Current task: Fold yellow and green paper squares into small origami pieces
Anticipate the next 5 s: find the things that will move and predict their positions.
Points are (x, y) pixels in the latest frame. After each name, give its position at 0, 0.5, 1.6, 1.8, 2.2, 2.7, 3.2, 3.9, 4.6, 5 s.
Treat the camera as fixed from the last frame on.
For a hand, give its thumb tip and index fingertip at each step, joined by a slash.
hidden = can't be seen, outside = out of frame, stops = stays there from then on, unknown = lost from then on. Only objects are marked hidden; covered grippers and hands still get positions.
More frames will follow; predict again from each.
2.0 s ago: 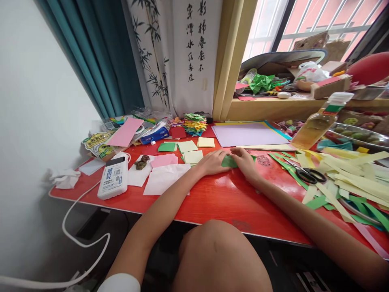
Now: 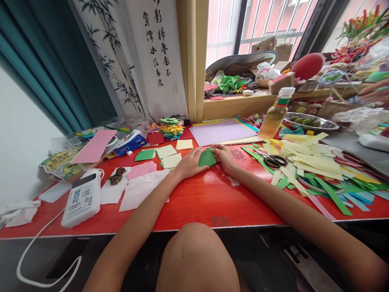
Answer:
left hand: (209, 167)/(208, 150) (204, 160)/(207, 154) (200, 152)/(201, 153) (200, 151)/(201, 152) (201, 152)/(200, 153) (196, 150)/(193, 153) (197, 150)/(194, 153) (200, 153)/(200, 148) (203, 156)/(204, 149) (203, 156)/(205, 148)
right hand: (212, 150)/(211, 147) (207, 151)/(211, 156) (208, 146)/(203, 151) (204, 151)/(202, 153) (216, 150)/(219, 154) unknown

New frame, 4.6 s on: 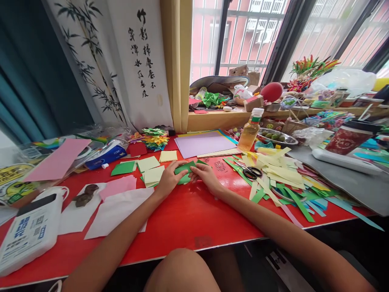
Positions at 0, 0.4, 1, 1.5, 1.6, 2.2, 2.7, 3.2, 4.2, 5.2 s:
green paper square: (185, 168) (185, 168) (186, 167) (187, 168) (186, 169) (193, 176) (192, 184) (181, 173) (191, 164) (186, 177)
left hand: (187, 170)/(188, 162) (187, 170)/(189, 161) (187, 169)/(187, 161) (187, 169)/(188, 166) (187, 169)/(188, 169) (186, 168)/(186, 172) (187, 170)/(187, 174) (177, 160)/(176, 164) (183, 166)/(186, 166) (189, 172)/(192, 169)
right hand: (190, 167)/(192, 171) (192, 166)/(192, 170) (193, 165)/(193, 170) (192, 166)/(195, 171) (191, 167)/(194, 172) (192, 166)/(193, 172) (187, 174)/(189, 179) (187, 173)/(189, 180) (194, 166)/(195, 167) (188, 172)/(184, 168)

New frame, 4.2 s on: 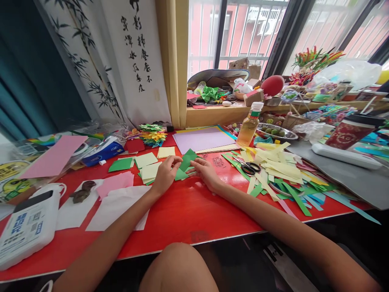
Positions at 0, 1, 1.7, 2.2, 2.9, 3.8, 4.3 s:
green paper square: (188, 160) (183, 173) (187, 171) (191, 173) (191, 174) (193, 168) (193, 168)
left hand: (180, 162)/(183, 162) (186, 168)/(189, 165) (181, 165)/(183, 166) (184, 172)/(187, 171) (185, 172)/(186, 172) (186, 171)/(193, 160) (187, 172)/(193, 161)
right hand: (191, 162)/(192, 163) (184, 168)/(181, 164) (192, 160)/(188, 163) (192, 163)/(190, 165) (190, 165)/(191, 166) (193, 163)/(191, 161) (191, 164)/(192, 163)

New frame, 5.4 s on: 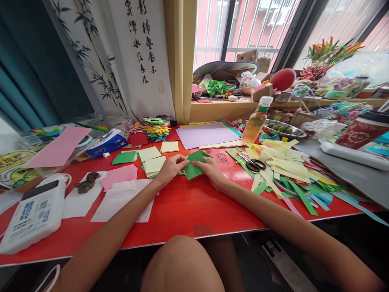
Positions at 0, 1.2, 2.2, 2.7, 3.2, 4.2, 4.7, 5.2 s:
green paper square: (194, 165) (191, 168) (190, 173) (190, 174) (190, 174) (194, 152) (195, 154) (190, 152)
left hand: (190, 160)/(188, 165) (187, 158)/(190, 162) (188, 162)/(188, 166) (188, 164)/(188, 168) (189, 165)/(187, 168) (185, 158)/(183, 158) (189, 162)/(192, 161) (189, 160)/(192, 158)
right hand: (193, 162)/(191, 163) (196, 160)/(190, 151) (191, 163)/(185, 161) (193, 166)/(187, 167) (191, 164)/(186, 167) (193, 159)/(190, 160) (196, 157)/(196, 159) (193, 159)/(193, 161)

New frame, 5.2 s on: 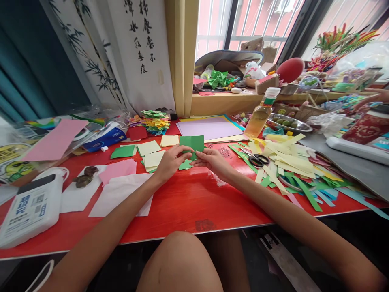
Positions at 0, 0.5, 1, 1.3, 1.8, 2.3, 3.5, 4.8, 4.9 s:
green paper square: (191, 146) (192, 145) (191, 146) (192, 146) (194, 150) (187, 149) (194, 163) stops
left hand: (191, 154)/(194, 152) (192, 154)/(192, 149) (190, 153)/(186, 154) (192, 154)/(187, 154) (192, 155)/(192, 155) (185, 150)/(181, 138) (189, 161)/(197, 154) stops
right hand: (195, 153)/(194, 155) (195, 152)/(194, 155) (194, 154)/(196, 159) (190, 159)/(190, 163) (190, 163)/(191, 169) (191, 160)/(196, 166) (197, 153)/(192, 154) stops

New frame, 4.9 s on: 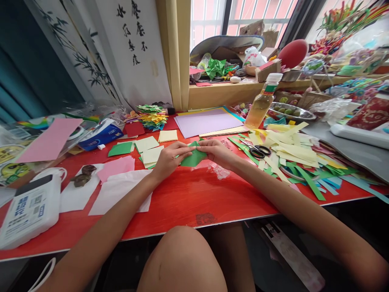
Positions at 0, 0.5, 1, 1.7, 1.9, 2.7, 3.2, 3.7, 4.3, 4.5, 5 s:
green paper square: (193, 157) (194, 159) (194, 158) (193, 162) (194, 165) (192, 164) (191, 166) (190, 165) (189, 159) (188, 156) (192, 157)
left hand: (191, 154)/(197, 148) (192, 154)/(196, 152) (191, 153)/(194, 147) (192, 153)/(192, 151) (194, 156)/(190, 157) (193, 155)/(190, 159) (193, 154)/(190, 160) (194, 153)/(191, 161) (189, 149)/(188, 148) (183, 146)/(183, 145) (189, 147)/(190, 148)
right hand: (197, 148)/(192, 149) (196, 152)/(192, 154) (195, 151)/(193, 155) (195, 153)/(199, 160) (195, 156)/(206, 161) (193, 155)/(194, 162) (193, 158)/(199, 165) (191, 162)/(200, 168) (192, 151)/(195, 157) (192, 152)/(193, 156) (194, 150)/(192, 153)

